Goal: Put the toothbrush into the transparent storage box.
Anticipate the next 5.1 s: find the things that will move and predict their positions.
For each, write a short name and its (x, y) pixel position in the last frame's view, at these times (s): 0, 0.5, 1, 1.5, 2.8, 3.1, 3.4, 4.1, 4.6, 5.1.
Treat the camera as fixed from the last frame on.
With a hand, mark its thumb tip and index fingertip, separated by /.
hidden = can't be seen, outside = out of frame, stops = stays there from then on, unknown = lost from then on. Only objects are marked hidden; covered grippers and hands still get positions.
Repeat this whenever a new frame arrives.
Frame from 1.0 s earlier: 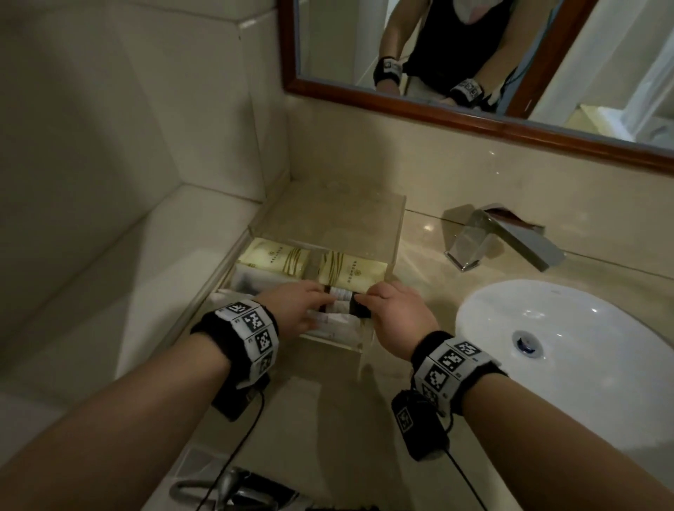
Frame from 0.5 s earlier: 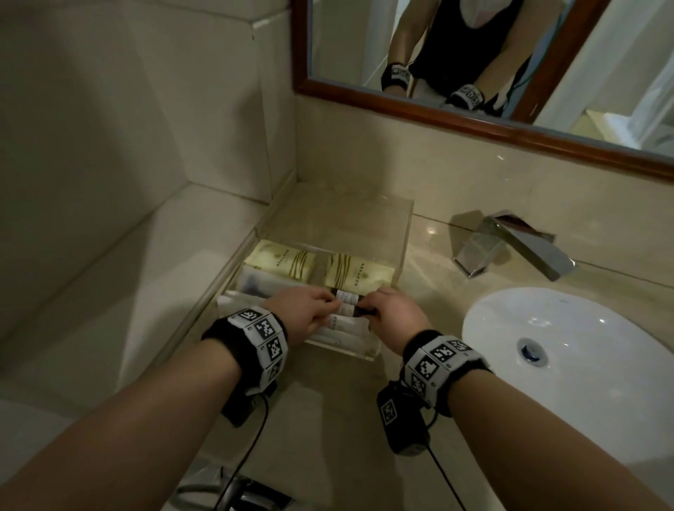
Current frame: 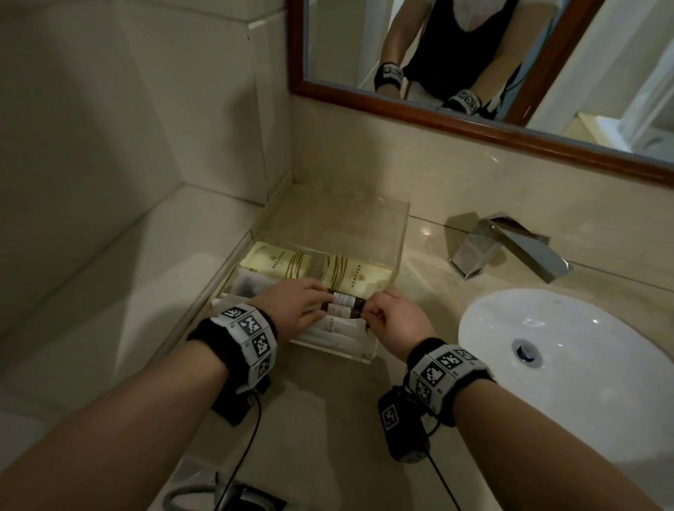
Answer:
transparent storage box drawer: (303, 303) (303, 303) (303, 303) (303, 303) (310, 294) (316, 287) (320, 280) (324, 262) (327, 252) (326, 252)
small dark bottle with white label: (343, 307) (350, 294) stops
left hand: (327, 306)/(337, 287) (307, 288)/(311, 266) (344, 277)/(339, 275) (338, 275)/(336, 260) (231, 285)/(222, 299) (237, 279)/(230, 287) (250, 272)/(238, 252) (268, 258)/(244, 247) (272, 252)/(247, 235) (273, 251)/(248, 247)
right hand: (364, 311)/(364, 312) (366, 291)/(362, 274) (364, 282)/(357, 266) (364, 284)/(357, 266) (368, 333)/(370, 322) (375, 328)/(375, 317) (377, 316)/(379, 302) (369, 267)/(386, 284) (375, 267)/(392, 284) (372, 265)/(382, 280)

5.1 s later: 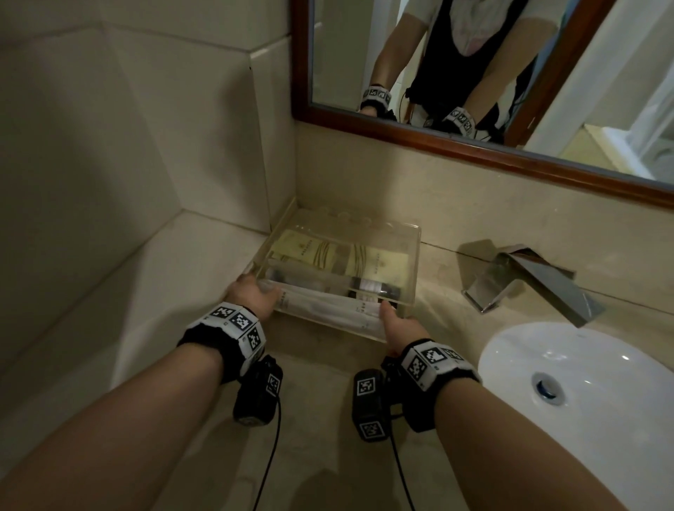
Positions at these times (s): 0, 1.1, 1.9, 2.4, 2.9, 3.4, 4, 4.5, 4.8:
transparent storage box drawer: (333, 284) (336, 275) (340, 268) (339, 267) (339, 266) (341, 263) stops
left hand: (276, 287)/(249, 281) (312, 286)/(253, 253) (314, 280)/(258, 253) (316, 278)/(256, 252) (323, 282)/(263, 246) (323, 282)/(263, 246) (326, 278)/(268, 238) (327, 274)/(269, 239) (326, 281)/(271, 235)
right hand: (383, 302)/(393, 316) (379, 291)/(388, 315) (368, 289)/(398, 314) (376, 294)/(375, 307) (383, 297)/(383, 308) (376, 309)/(411, 302) (378, 307)/(406, 281) (383, 289)/(408, 273) (376, 311)/(404, 273)

